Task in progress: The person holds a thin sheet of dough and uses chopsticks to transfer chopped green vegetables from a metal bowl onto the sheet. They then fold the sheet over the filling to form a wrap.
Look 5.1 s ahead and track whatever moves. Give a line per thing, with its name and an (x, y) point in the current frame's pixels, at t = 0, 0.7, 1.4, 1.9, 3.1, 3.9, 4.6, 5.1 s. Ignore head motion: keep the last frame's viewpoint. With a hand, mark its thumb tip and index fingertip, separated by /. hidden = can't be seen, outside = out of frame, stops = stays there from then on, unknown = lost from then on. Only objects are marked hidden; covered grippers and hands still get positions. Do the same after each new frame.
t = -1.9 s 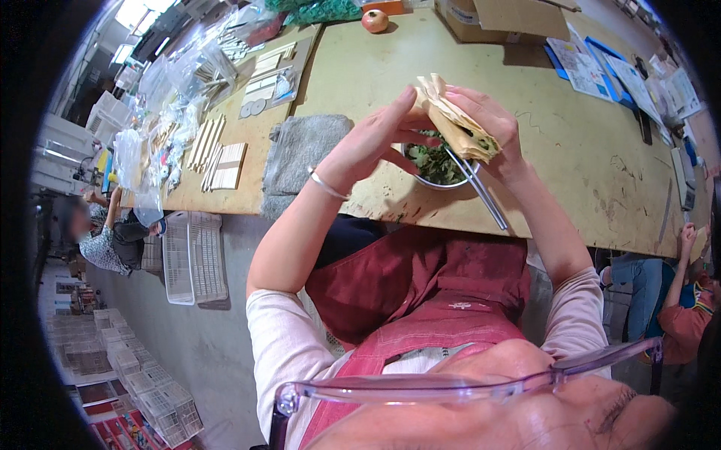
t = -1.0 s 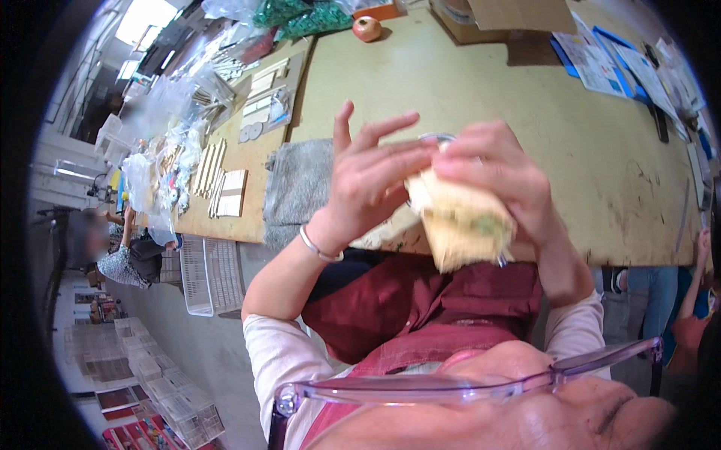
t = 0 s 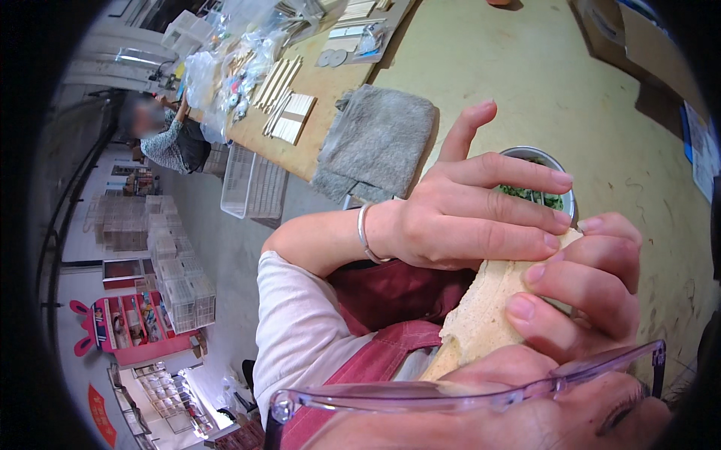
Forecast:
folded flatbread wrap with greens: (492, 306) (548, 212) (551, 227) (546, 271) (534, 297) (524, 300) (552, 174) (532, 131)
left hand: (523, 245)/(538, 241) (508, 185)/(538, 171) (513, 200)/(544, 181) (513, 214)/(546, 206) (519, 239)/(544, 229) (514, 276)/(516, 258) (516, 195)/(529, 173) (520, 166)/(525, 149)
right hand: (505, 335)/(522, 308) (554, 223)/(555, 186) (552, 238)/(551, 199) (548, 271)/(553, 238) (540, 299)/(546, 283) (524, 324)/(524, 319) (544, 208)/(553, 150) (596, 213)/(596, 202)

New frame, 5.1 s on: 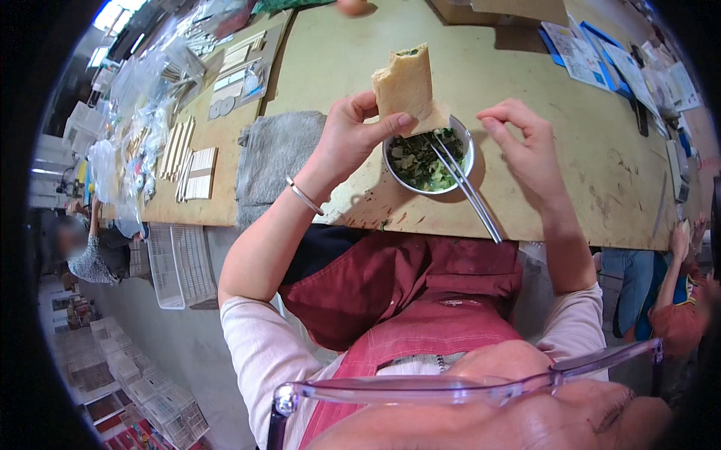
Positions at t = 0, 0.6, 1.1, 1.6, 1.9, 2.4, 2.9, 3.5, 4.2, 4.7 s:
folded flatbread wrap with greens: (409, 90) (411, 96) (407, 93) (396, 94) (416, 103) (433, 119) (435, 121) (434, 124) (432, 112) (418, 99)
left hand: (410, 120)/(409, 108) (414, 128)/(412, 113) (409, 119)/(413, 110) (403, 124)/(402, 110) (395, 127)/(395, 111) (401, 129)/(409, 111) (398, 129)/(409, 112) (396, 131)/(407, 117) (414, 137)/(407, 119) (408, 130)/(398, 110)
right hand: (489, 125)/(485, 118) (441, 128)/(454, 127) (447, 122)/(455, 122) (449, 126)/(455, 125) (480, 129)/(484, 123) (485, 138)/(484, 134) (485, 141)/(484, 135) (477, 149)/(477, 141) (513, 142)/(522, 137) (465, 191)/(472, 165)

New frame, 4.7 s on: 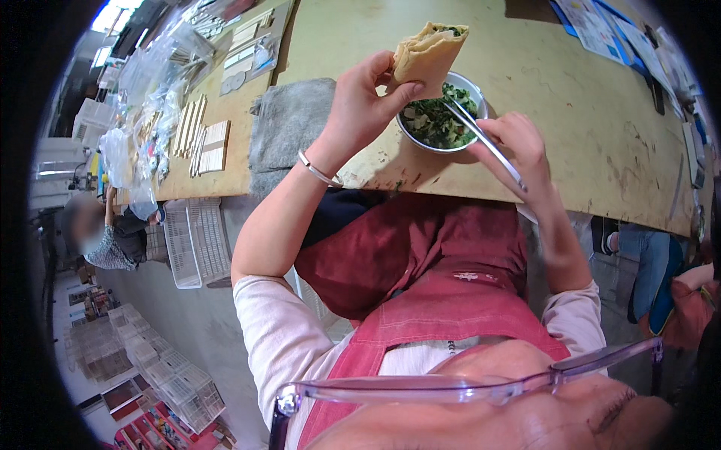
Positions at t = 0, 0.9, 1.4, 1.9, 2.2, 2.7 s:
folded flatbread wrap with greens: (428, 60) (408, 54) (414, 58) stops
pair of metal chopsticks: (484, 141) (480, 136) (509, 138) (514, 127) (498, 143) (516, 134)
left hand: (420, 89)/(409, 71) (406, 84)/(398, 65) (412, 87)/(405, 69) unknown
right hand: (480, 151)/(486, 124) (484, 134)/(482, 132) (511, 133)/(509, 133) (512, 118)/(508, 118) (494, 137)/(491, 135) (515, 128)/(510, 127)

